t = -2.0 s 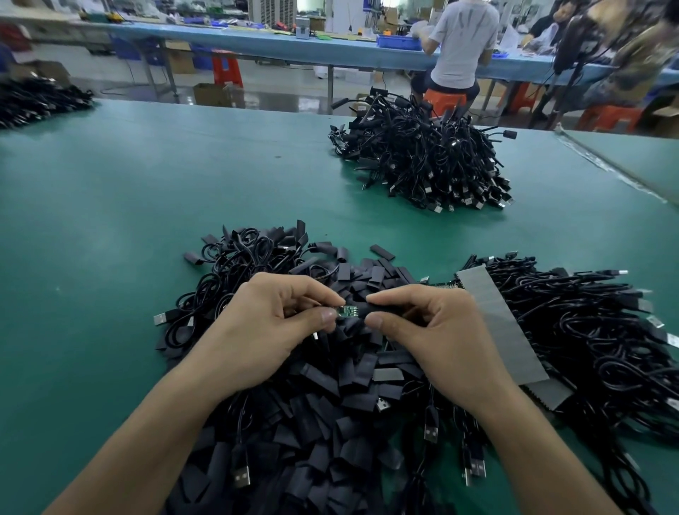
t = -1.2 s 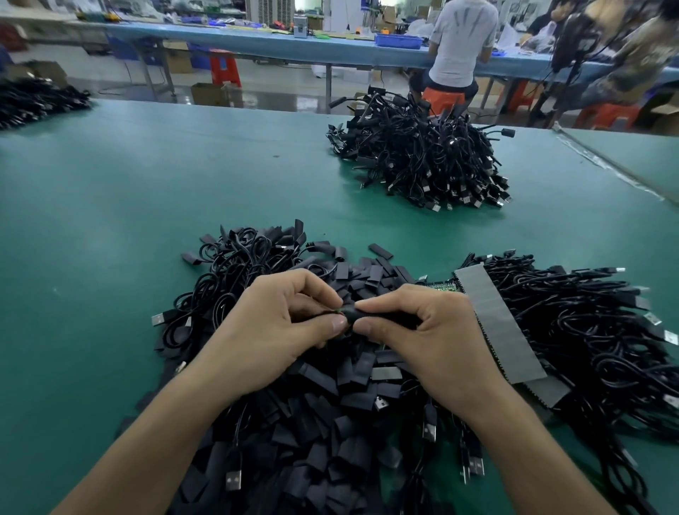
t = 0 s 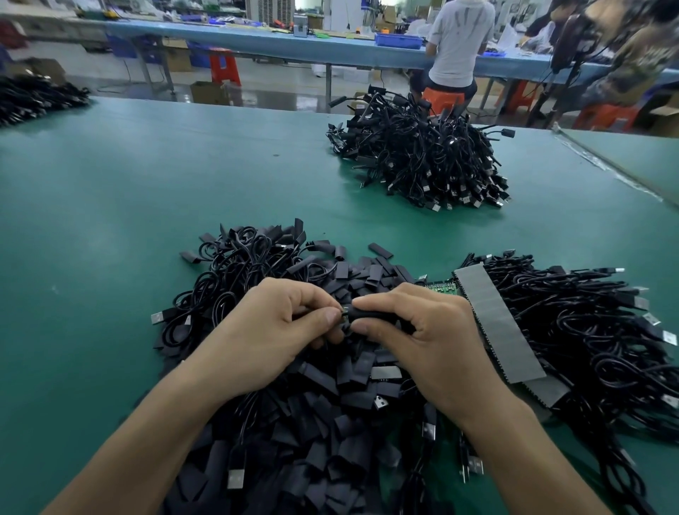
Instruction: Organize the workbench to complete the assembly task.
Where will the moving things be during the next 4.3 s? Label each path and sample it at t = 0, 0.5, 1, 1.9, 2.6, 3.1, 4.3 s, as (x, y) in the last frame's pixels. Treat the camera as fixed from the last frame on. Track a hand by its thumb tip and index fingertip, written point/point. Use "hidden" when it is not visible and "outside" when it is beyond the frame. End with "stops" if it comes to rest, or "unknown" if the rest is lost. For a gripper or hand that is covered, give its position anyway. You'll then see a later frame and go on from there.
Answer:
black USB cable with small circuit board: (344, 312) (344, 315) (350, 317) (347, 312) (333, 303) (345, 280) (247, 319)
black heat-shrink sleeve: (371, 316) (372, 320) (378, 322) (373, 309) (351, 291) (412, 252) hidden
green circuit board panel with attached cables: (441, 288) (441, 288) (441, 288) (441, 288) (441, 288) hidden (419, 291)
left hand: (335, 310)/(345, 325) (336, 318)/(344, 330) (342, 319)/(351, 327) (341, 311)/(348, 326) (331, 300)/(341, 309) (348, 307)/(339, 309) (369, 317)/(371, 307)
right hand: (354, 322)/(354, 299) (359, 322)/(357, 300) (360, 327)/(356, 302) (357, 316)/(362, 281) (360, 292)/(363, 273) (428, 257)/(432, 251) (422, 302)/(430, 292)

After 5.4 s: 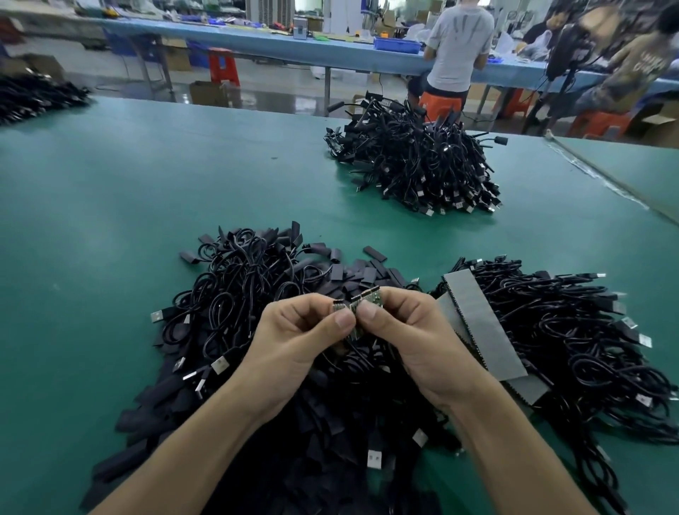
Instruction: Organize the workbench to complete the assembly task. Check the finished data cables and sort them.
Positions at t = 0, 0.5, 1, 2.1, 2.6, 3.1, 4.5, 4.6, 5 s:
green circuit board panel with attached cables: (367, 299) (434, 309) (451, 308) stops
black USB cable with small circuit board: (341, 307) (245, 282) (326, 286) (328, 285) (324, 293) (327, 290) (333, 301) stops
black heat-shrink sleeve: hidden hidden hidden (343, 309) (337, 317) (350, 308) (366, 306) stops
left hand: (360, 316)/(354, 321) (228, 204)/(258, 202) (315, 291)/(315, 292) (323, 290)/(322, 273) (330, 299)/(319, 281) (320, 292)/(318, 293) (321, 295)/(336, 302) stops
right hand: (356, 304)/(343, 314) (423, 310)/(432, 266) (348, 351)/(349, 313) (358, 293)/(349, 303) (322, 329)/(329, 313) (336, 323)/(345, 302) (348, 311)/(347, 300) (348, 309)/(347, 300) (348, 313)/(348, 291)

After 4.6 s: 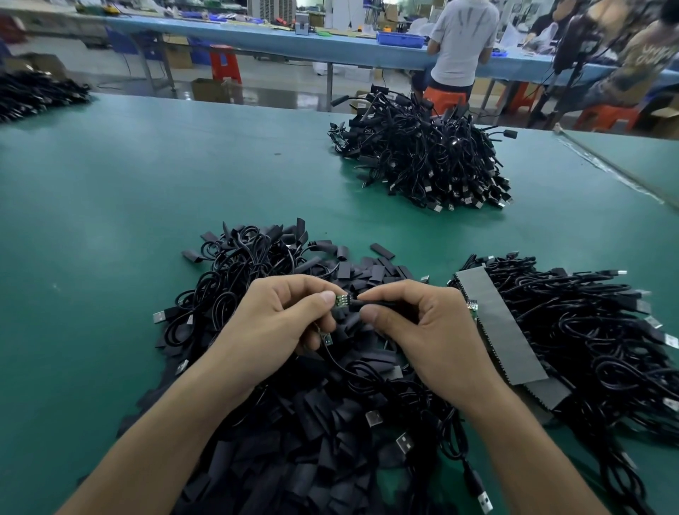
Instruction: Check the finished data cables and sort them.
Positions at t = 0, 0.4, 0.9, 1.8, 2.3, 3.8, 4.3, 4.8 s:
black heat-shrink sleeve: (377, 307) (377, 303) (378, 306) (376, 317) (370, 307) (353, 287) (356, 285) (360, 284)
left hand: (327, 294)/(346, 301) (329, 294)/(346, 302) (334, 298)/(348, 305) (347, 309)/(343, 305) (342, 301)/(345, 317) (330, 301)/(359, 296) (335, 300)/(341, 307) (345, 303)/(346, 306)
right hand: (358, 309)/(358, 300) (358, 313)/(358, 291) (359, 313)/(357, 295) (350, 326)/(343, 302) (357, 321)/(354, 292) (362, 292)/(367, 269) (369, 288)/(373, 270) (373, 286)/(375, 263)

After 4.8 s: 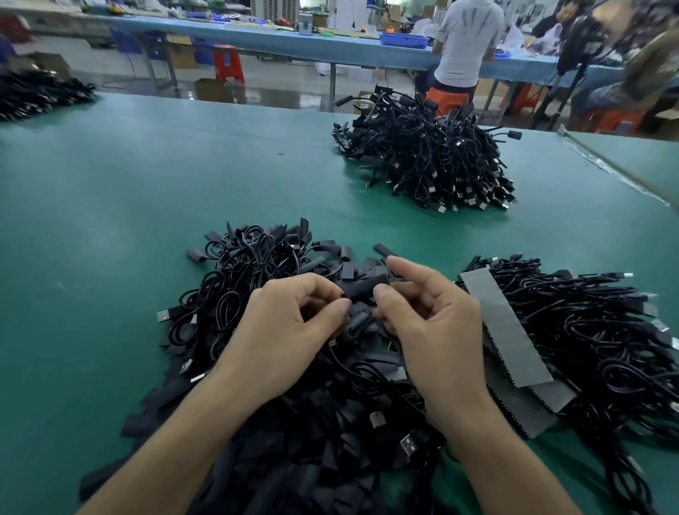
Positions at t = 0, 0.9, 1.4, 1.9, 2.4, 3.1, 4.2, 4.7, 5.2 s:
black USB cable with small circuit board: (344, 297) (278, 269) hidden hidden hidden hidden hidden hidden hidden
black USB cable with small circuit board: (332, 342) (326, 331) (335, 267) (295, 233) (332, 275) (331, 271) (347, 279) (342, 282) (348, 298)
black heat-shrink sleeve: hidden hidden hidden hidden hidden (415, 304) (358, 308) (382, 291) (382, 297)
left hand: (349, 304)/(350, 307) (280, 278)/(258, 228) (356, 284)/(361, 300) (280, 244)/(317, 244) (317, 279)/(322, 285) (316, 280)/(329, 279) (340, 288)/(342, 283) (326, 280)/(344, 291) (330, 296)/(353, 308)
right hand: (377, 287)/(380, 264) (323, 357)/(327, 324) (350, 300)/(348, 277) (352, 336)/(366, 299) (356, 334)/(368, 317) (386, 294)/(388, 303) (347, 315)/(346, 298) (375, 301)/(376, 281) (375, 309)/(374, 289)

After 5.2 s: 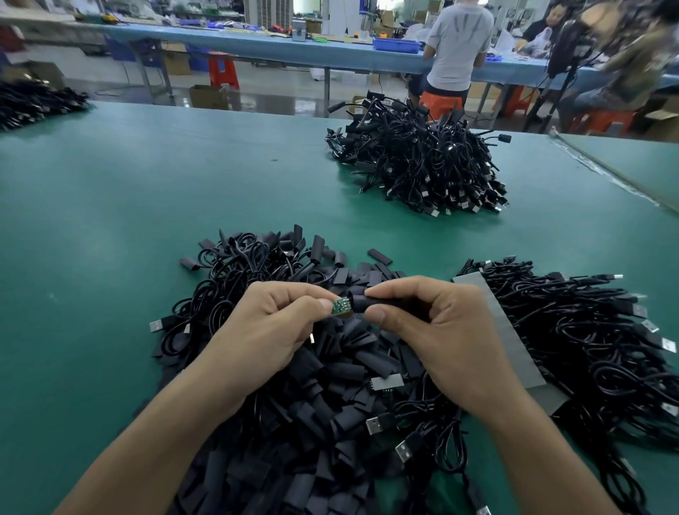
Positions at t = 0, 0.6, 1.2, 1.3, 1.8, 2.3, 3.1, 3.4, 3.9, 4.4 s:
black USB cable with small circuit board: (341, 306) (347, 318) (348, 309) (348, 309) (346, 318) (348, 325) (350, 327) (352, 330) (349, 328) (345, 326)
black heat-shrink sleeve: (373, 304) (368, 325) (383, 312) (382, 312) (377, 317) (376, 327) (379, 329) (380, 331) (378, 330) (374, 329)
left hand: (323, 303)/(346, 315) (346, 312)/(363, 334) (340, 310)/(336, 323) (339, 307)/(338, 324) (345, 318)/(347, 333) (349, 326)/(351, 334) (354, 329)/(347, 343) (359, 334)/(349, 345) (356, 328)/(348, 342) (352, 328)/(347, 340)
right hand: (367, 316)/(366, 296) (362, 337)/(356, 313) (368, 319)/(363, 302) (364, 320)/(362, 301) (360, 323)/(359, 305) (353, 333)/(352, 312) (353, 332)/(349, 318) (355, 334)/(348, 322) (349, 339)/(349, 317) (348, 333)/(344, 316)

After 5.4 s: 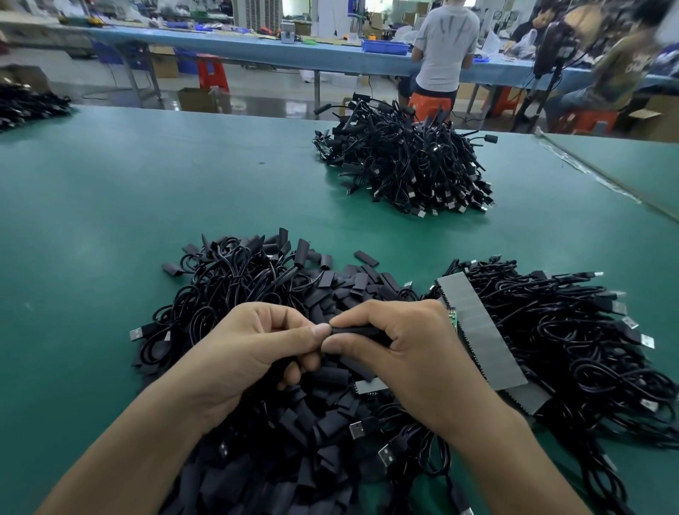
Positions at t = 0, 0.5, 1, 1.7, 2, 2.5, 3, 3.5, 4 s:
green circuit board panel with attached cables: (452, 317) hidden hidden hidden hidden (440, 316) (371, 300) (344, 312) (342, 316)
black USB cable with small circuit board: (327, 332) (332, 331) (331, 332) (321, 319) (328, 310) (242, 315) (234, 281) stops
black heat-shrink sleeve: (356, 333) (365, 327) (361, 329) (338, 300) (353, 290) hidden hidden hidden hidden
left hand: (342, 337)/(322, 351) (336, 337)/(330, 341) (339, 337)/(337, 339) (325, 326)/(331, 328) (335, 326)/(336, 321) (249, 268)/(240, 282) (355, 336)/(344, 294) (350, 329)/(336, 320) (354, 342)/(336, 335)
right hand: (324, 338)/(323, 324) (343, 340)/(343, 313) (343, 338)/(343, 312) (341, 303)/(348, 276) (362, 286)/(371, 278) (416, 323)/(434, 290) (358, 315)/(364, 299) (344, 313)/(350, 317) (346, 307)/(342, 322)

